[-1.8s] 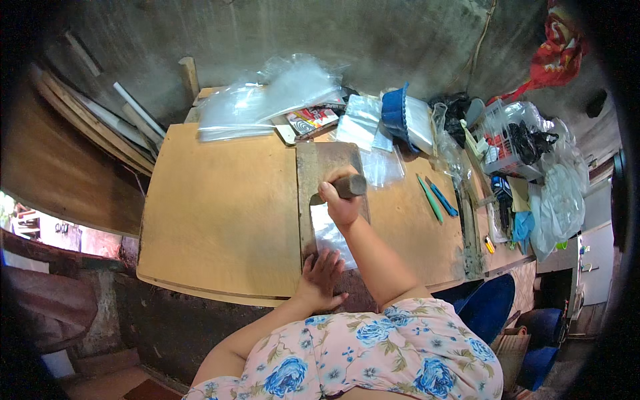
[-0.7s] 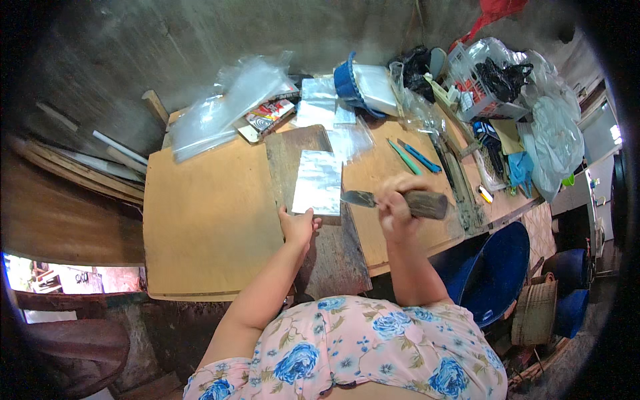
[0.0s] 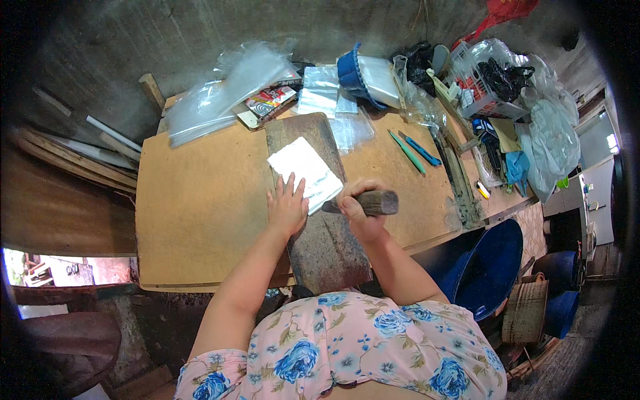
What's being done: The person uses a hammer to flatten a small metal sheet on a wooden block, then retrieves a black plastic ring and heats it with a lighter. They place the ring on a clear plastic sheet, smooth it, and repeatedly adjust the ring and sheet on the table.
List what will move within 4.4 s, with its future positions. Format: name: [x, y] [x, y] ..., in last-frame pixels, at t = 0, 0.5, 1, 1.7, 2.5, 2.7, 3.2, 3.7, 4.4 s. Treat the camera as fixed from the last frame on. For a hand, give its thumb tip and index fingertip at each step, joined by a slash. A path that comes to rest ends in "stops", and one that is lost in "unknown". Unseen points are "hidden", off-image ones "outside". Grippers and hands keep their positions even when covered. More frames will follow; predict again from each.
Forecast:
wooden-handled knife: [360, 204] [335, 207] [341, 210] [358, 206] [350, 206] [347, 208] [355, 206] [391, 191] [398, 191]
right hand: [343, 199]/[352, 194] [311, 206]/[320, 201] [320, 208]/[328, 203] [351, 206]/[364, 198] [334, 212]/[345, 204] [332, 211]/[343, 203] [335, 203]/[340, 199] [370, 185]/[380, 179] [401, 187]/[411, 179]

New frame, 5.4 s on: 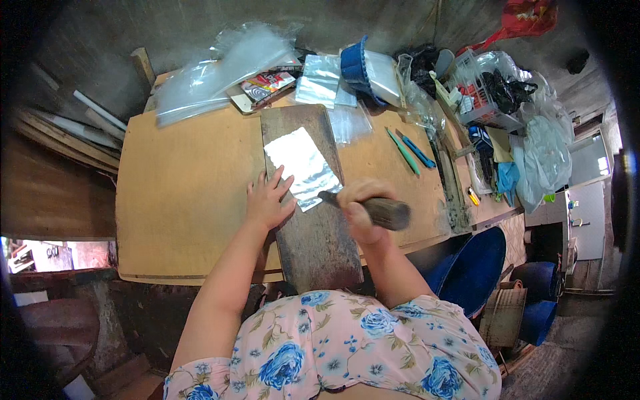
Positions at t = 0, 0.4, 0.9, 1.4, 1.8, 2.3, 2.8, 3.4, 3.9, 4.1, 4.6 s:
wooden-handled knife: [365, 207] [417, 196] [430, 185] [378, 187] [421, 112] hidden hidden hidden hidden hidden hidden
thick stack of small plastic bags: [302, 167] [305, 166] [306, 162] [297, 158] [297, 158] [297, 158] [297, 145] [340, 73] [156, 242] stops
dark wooden board: [309, 195] [309, 195] [309, 195] [309, 195] [309, 195] [309, 195] [309, 195] [310, 193] [302, 189] [235, 224] [167, 393]
left hand: [293, 201]/[290, 179] [294, 198]/[292, 176] [326, 226]/[322, 198] [294, 196]/[294, 192] [291, 198]/[291, 195] [295, 198]/[290, 192] [284, 209]/[272, 194] [288, 225]/[269, 208] [283, 224]/[264, 210] [226, 264]/[217, 241] [193, 389]/[178, 382]
right hand: [343, 203]/[353, 199] [428, 190]/[430, 184] [447, 191]/[443, 187] [379, 211]/[374, 197] [415, 129]/[418, 117] [329, 164]/[318, 146] [307, 180]/[302, 176] [324, 102]/[325, 85] [322, 165]/[330, 158] [288, 240]/[293, 211] outside/[139, 391]

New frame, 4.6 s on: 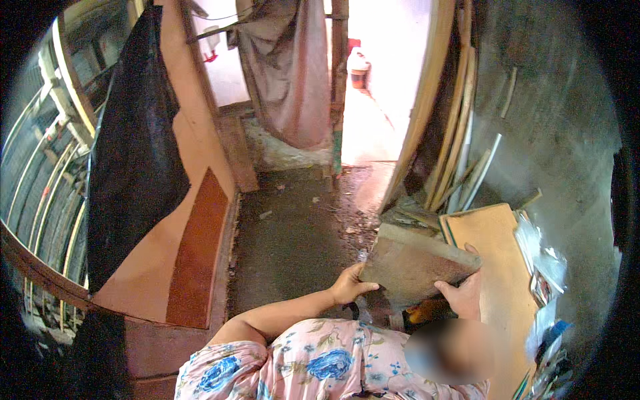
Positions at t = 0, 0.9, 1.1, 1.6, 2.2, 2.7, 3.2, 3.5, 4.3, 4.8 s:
dark wooden board: [416, 266] [284, 166] [271, 153] [239, 151] [233, 159] [236, 163] hidden hidden hidden hidden
left hand: [377, 286]/[380, 270] [221, 97]/[235, 95] [205, 70]/[217, 67] [194, 67]/[202, 65] [207, 129]/[211, 135] [232, 180]/[234, 189] [308, 256]/[315, 259] [351, 283]/[352, 282] [467, 304]/[478, 295] [484, 314]/[495, 301]
right hand: [437, 283]/[464, 248] [293, 166]/[294, 159] [278, 152]/[280, 146] [245, 148]/[245, 144] [239, 150]/[236, 150] [248, 175]/[248, 174] [229, 253]/[226, 256] [238, 301]/[235, 303] [389, 393]/[395, 397] [490, 369]/[498, 369]

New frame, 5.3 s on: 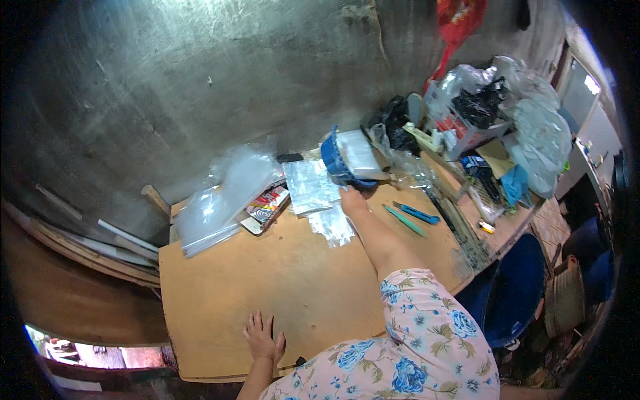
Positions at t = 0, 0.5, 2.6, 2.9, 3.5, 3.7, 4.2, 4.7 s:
thick stack of small plastic bags: [309, 184] [309, 184] [309, 184] [309, 184] [313, 180] [324, 183] hidden hidden
thin stack of small plastic bags: [322, 202] [333, 203] [307, 297] [300, 295] [318, 296] stops
left hand: [281, 334]/[271, 318] [280, 335]/[272, 317] [372, 298]/[367, 281] [356, 290]/[345, 272] [302, 288]/[285, 274] stops

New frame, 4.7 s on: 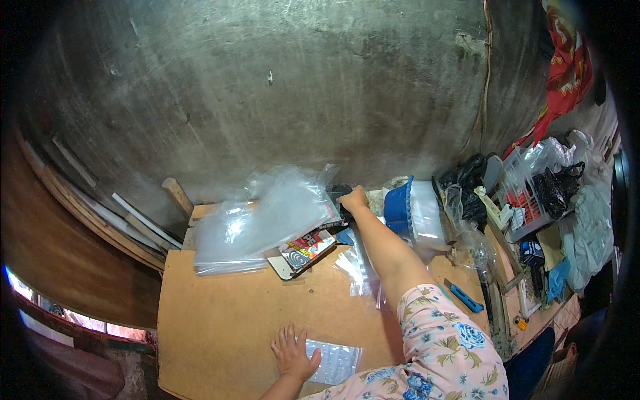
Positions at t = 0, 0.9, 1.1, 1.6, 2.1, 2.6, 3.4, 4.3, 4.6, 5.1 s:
gray mosquito coil box: [322, 208] [303, 208] [310, 210] [323, 254] [339, 289] [318, 313] [321, 335] stops
black mosquito coil: hidden [334, 202] [342, 202] [366, 251] [380, 293] [380, 319] [366, 327] [380, 349] [375, 349] [363, 352]
curved black coil piece: hidden hidden hidden hidden hidden hidden hidden hidden [409, 356] [431, 334]
large clear plastic bags: [288, 208] [265, 212] [262, 217] [267, 244] stops
red and black printed box: [304, 251] [307, 250] [310, 252] [313, 246] [315, 240] stops
left hand: [318, 351]/[304, 331] [286, 214]/[285, 212] [286, 224]/[289, 221] [299, 265]/[309, 258] [313, 298]/[325, 290] [296, 320]/[298, 313] [361, 338]/[361, 332] [379, 364]/[383, 353] [375, 357]/[376, 358] [360, 362]/[354, 362]
right hand: [338, 200]/[355, 191] [337, 209]/[347, 196] [344, 215]/[353, 194] [376, 270]/[389, 243] [388, 293]/[396, 287] [391, 311]/[395, 307] [379, 350]/[379, 342] [382, 366]/[380, 363] [381, 365]/[381, 363] [412, 342]/[422, 332]

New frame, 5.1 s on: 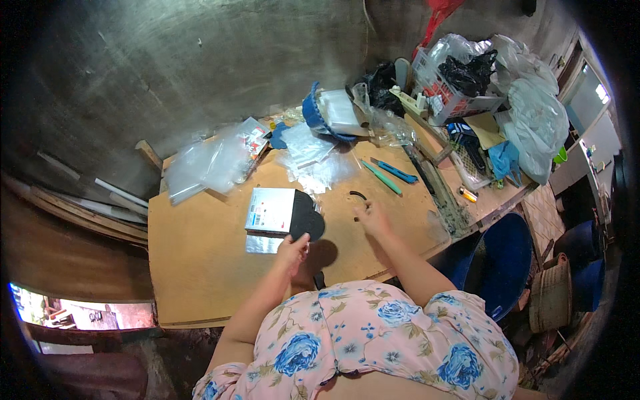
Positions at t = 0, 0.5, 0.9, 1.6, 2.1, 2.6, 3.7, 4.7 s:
gray mosquito coil box: [270, 211] [272, 211] [278, 208] [271, 191] [266, 174] [268, 118] [302, 120] [302, 120]
black mosquito coil: [308, 224] [309, 207] [308, 199] hidden hidden hidden hidden hidden
curved black coil piece: [361, 195] [362, 198] [362, 198] [362, 198] hidden hidden [364, 204] [402, 186]
yellow lighter: [468, 194] [468, 194] [468, 194] [468, 194] [468, 194] [468, 194] [462, 195] [415, 207]
left hand: [307, 233]/[304, 236] [265, 209]/[249, 204] [269, 208]/[258, 207] [262, 197]/[281, 191] [245, 186]/[249, 178] [153, 222]/[125, 208] [361, 219]/[358, 210] [389, 201]/[388, 200]
right hand: [353, 212]/[362, 205] [314, 208]/[321, 194] [307, 198]/[319, 184] [288, 183]/[282, 164] [297, 178]/[300, 156] [280, 127]/[295, 114] [465, 197]/[462, 191] [422, 194]/[411, 203]

